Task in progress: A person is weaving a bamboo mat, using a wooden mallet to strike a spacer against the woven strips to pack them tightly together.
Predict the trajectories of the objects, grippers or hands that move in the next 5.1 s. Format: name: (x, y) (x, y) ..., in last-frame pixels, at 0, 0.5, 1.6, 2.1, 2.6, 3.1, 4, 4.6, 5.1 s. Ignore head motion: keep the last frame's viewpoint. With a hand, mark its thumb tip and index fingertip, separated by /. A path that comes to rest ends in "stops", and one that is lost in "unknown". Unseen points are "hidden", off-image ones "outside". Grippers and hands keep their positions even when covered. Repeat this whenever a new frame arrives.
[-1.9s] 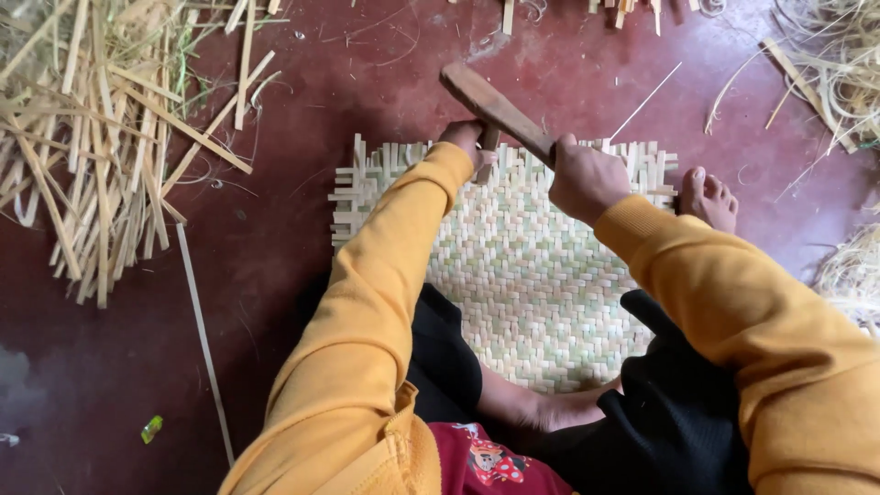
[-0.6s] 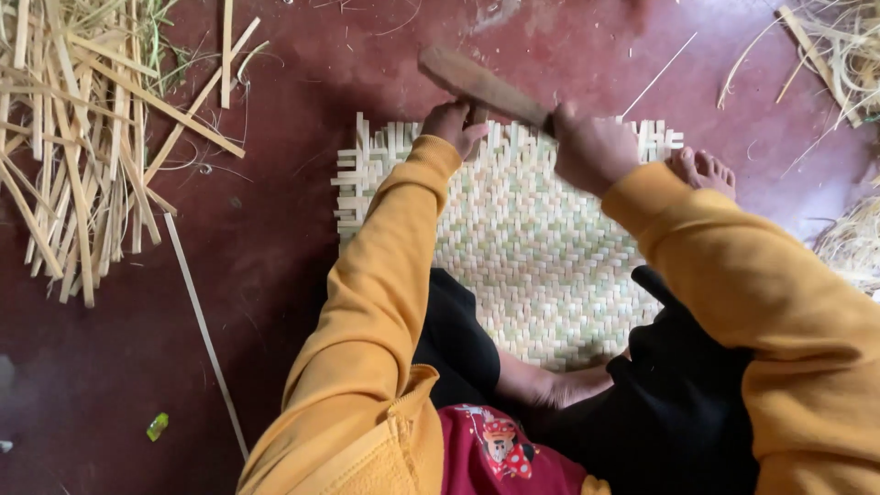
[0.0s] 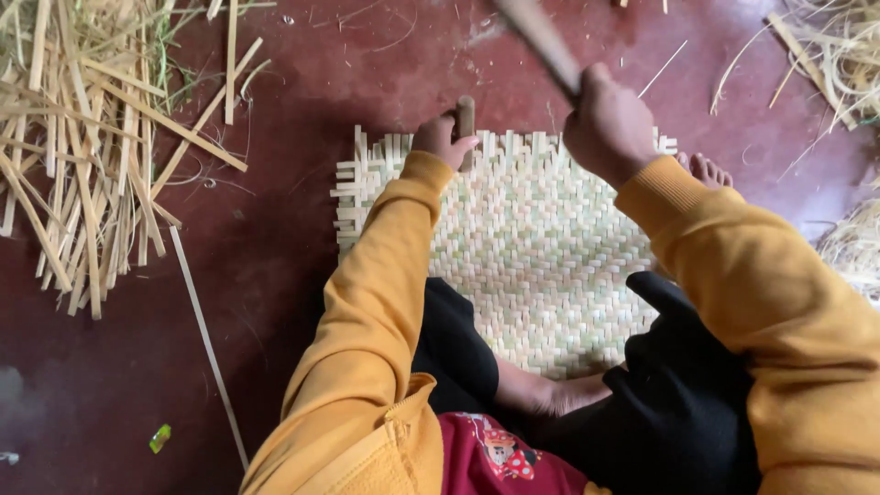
long wooden mallet: (543, 41) (610, 34) (589, 52) (544, 103) (533, 107) (555, 182) (550, 173) (576, 110) outside
short wooden spacer stick: (465, 132) (491, 131) (515, 128) (513, 127) (509, 136) (353, 140) (425, 126) (453, 126) (454, 117)
left hand: (473, 139)/(464, 125) (499, 140)/(485, 133) (524, 137)/(512, 126) (526, 137)/(510, 124) (520, 142)/(507, 131) (354, 129)/(348, 142) (435, 132)/(422, 122) (465, 137)/(450, 128) (457, 134)/(450, 121)
right hand: (579, 99)/(589, 103) (621, 120)/(628, 106) (629, 140)/(636, 130) (612, 162)/(617, 148) (607, 168)/(611, 155) (598, 219)/(622, 217) (604, 202)/(610, 199) (617, 170)/(638, 156) (567, 70)/(582, 34)

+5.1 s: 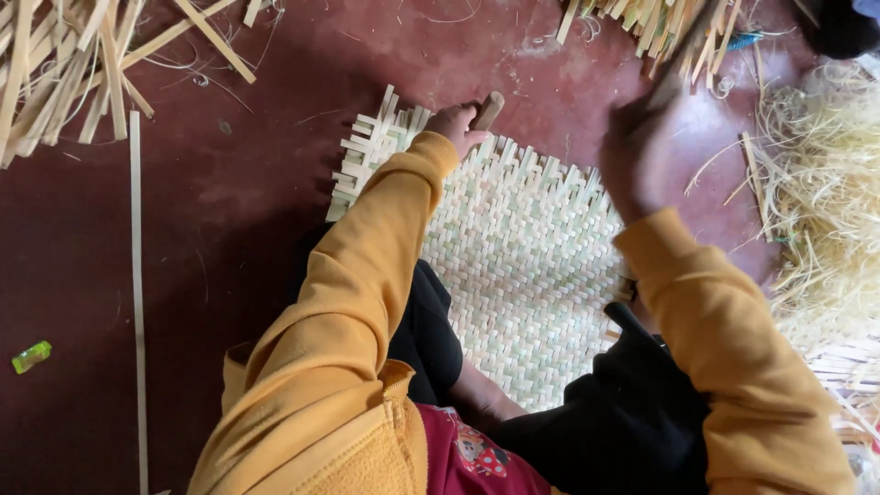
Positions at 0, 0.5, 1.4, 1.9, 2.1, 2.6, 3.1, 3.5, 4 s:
long wooden mallet: (685, 52) (531, 104) (598, 57) (505, 96) (603, 46) (579, 52) (593, 45) (602, 48) (610, 46)
short wooden spacer stick: (485, 117) (488, 114) (468, 113) (468, 110) (465, 114) (440, 98) (427, 99) (428, 98) (408, 91)
left hand: (483, 133)/(479, 119) (480, 135)/(484, 118) (465, 128)/(462, 112) (471, 132)/(462, 112) (461, 132)/(458, 116) (439, 116)/(439, 95) (425, 117)/(422, 102) (425, 116)/(423, 98) (407, 111)/(404, 91)
right hand: (625, 114)/(660, 87) (600, 143)/(605, 127) (589, 125)/(615, 82) (542, 159)/(547, 120) (595, 93)/(612, 61) (590, 102)/(601, 77) (563, 84)/(589, 61) (572, 66)/(587, 44) (592, 51)/(608, 31)

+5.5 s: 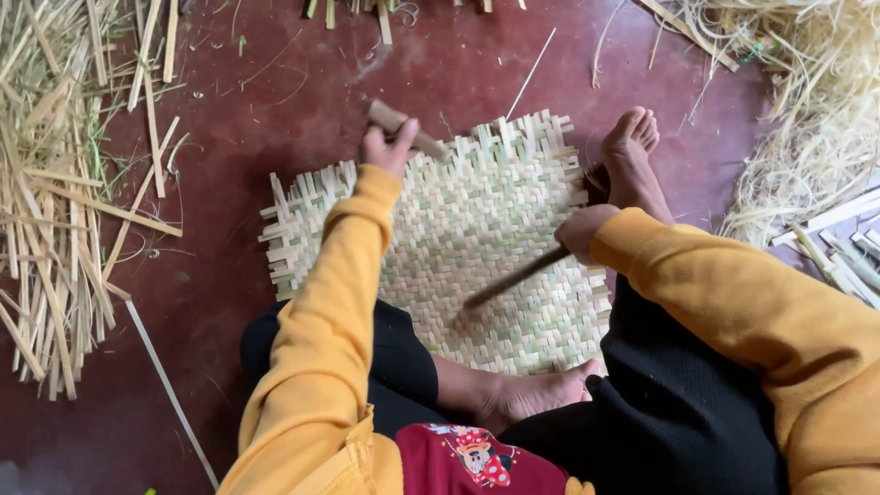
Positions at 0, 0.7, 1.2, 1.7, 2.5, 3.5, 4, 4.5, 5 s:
long wooden mallet: (517, 278) (526, 280) (630, 36) (632, 33) (635, 29) (580, 83) hidden hidden hidden
short wooden spacer stick: (407, 129) (525, 106) (524, 106) (525, 103) (524, 108) (544, 119) (482, 101) (493, 122) (493, 123)
left hand: (416, 120)/(401, 124) (533, 112)/(525, 93) (532, 110)/(526, 98) (532, 111)/(525, 100) (529, 118)/(523, 100) (550, 127)/(542, 108) (489, 111)/(481, 97) (495, 138)/(488, 115) (494, 141)/(490, 112)
right hand: (579, 246)/(571, 242) (591, 260)/(588, 262) (707, 75)/(716, 86) unknown

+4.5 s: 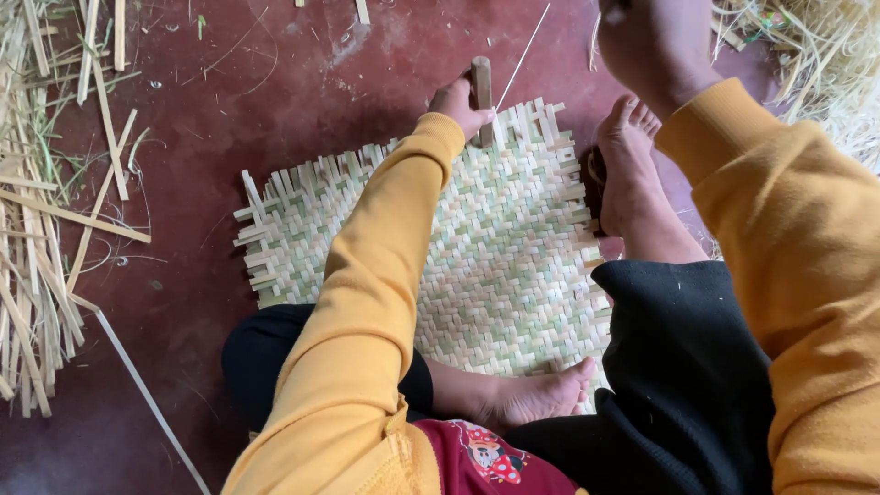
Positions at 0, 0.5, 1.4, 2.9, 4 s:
long wooden mallet: hidden hidden (599, 2) (559, 26) (464, 84)
short wooden spacer stick: (483, 100) (482, 100) (453, 101) (470, 110) (441, 121)
left hand: (486, 117)/(476, 92) (485, 120)/(478, 89) (468, 115)/(451, 84) (477, 127)/(463, 89) (448, 133)/(437, 105)
right hand: outside/(605, 13) (611, 36)/(595, 46) (617, 26)/(598, 28) (592, 48)/(577, 49) (549, 90)/(554, 101)

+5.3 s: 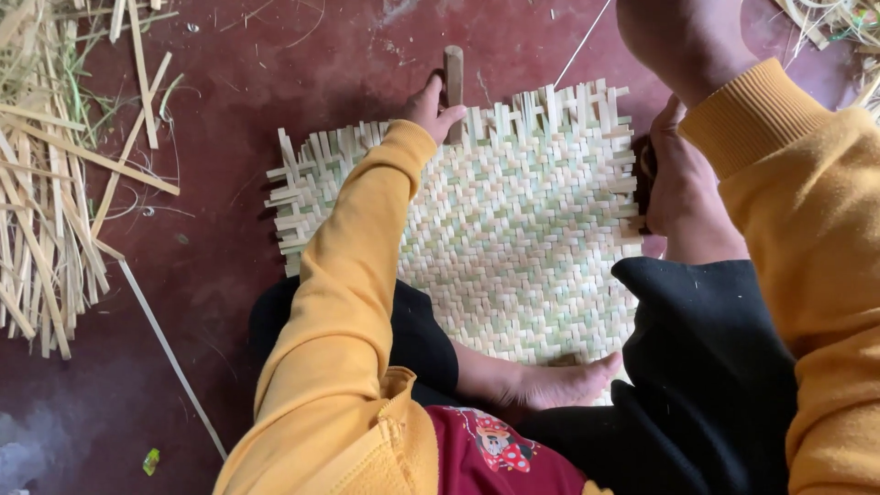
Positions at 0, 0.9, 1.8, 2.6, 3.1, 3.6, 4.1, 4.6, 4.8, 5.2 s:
long wooden mallet: hidden (502, 20) (487, 60) (563, 130) (567, 167) (549, 68) outside (468, 65) (447, 83) (448, 76)
short wooden spacer stick: (454, 94) (462, 93) (461, 98) (368, 134) (438, 112) (444, 115) (430, 105) (441, 107) stops
left hand: (458, 111)/(448, 89) (467, 113)/(456, 84) (466, 121)/(457, 89) (377, 122)/(355, 119) (450, 118)/(436, 107) (447, 123)/(443, 118) (441, 121)/(435, 117) (447, 122)/(439, 105) stops

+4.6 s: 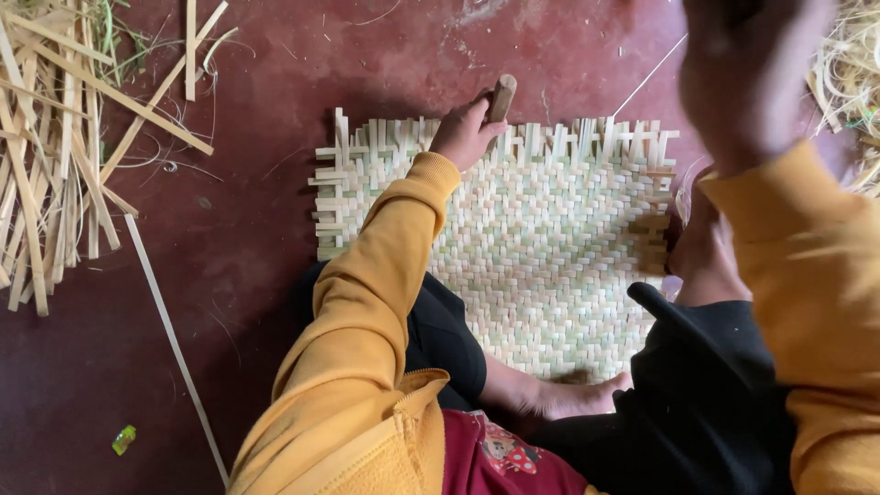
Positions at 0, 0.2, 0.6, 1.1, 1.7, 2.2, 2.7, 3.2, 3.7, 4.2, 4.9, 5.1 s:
long wooden mallet: (569, 76) (527, 88) (521, 81) (587, 38) (617, 35) (622, 37) (545, 56) (488, 70) (520, 45) (596, 26) (476, 69) (563, 51)
short wooden spacer stick: (499, 109) (497, 118) (498, 115) (501, 103) (465, 104) (472, 99) (473, 97) (464, 110) (440, 96) stops
left hand: (502, 125)/(497, 107) (510, 125)/(501, 112) (504, 125)/(498, 110) (503, 127)/(496, 109) (474, 114)/(464, 95) (477, 118)/(467, 104) (478, 116)/(467, 97) (473, 114)/(465, 93) (450, 116)/(441, 94) (454, 117)/(447, 98) (455, 115)/(450, 93) (452, 116)/(444, 88)

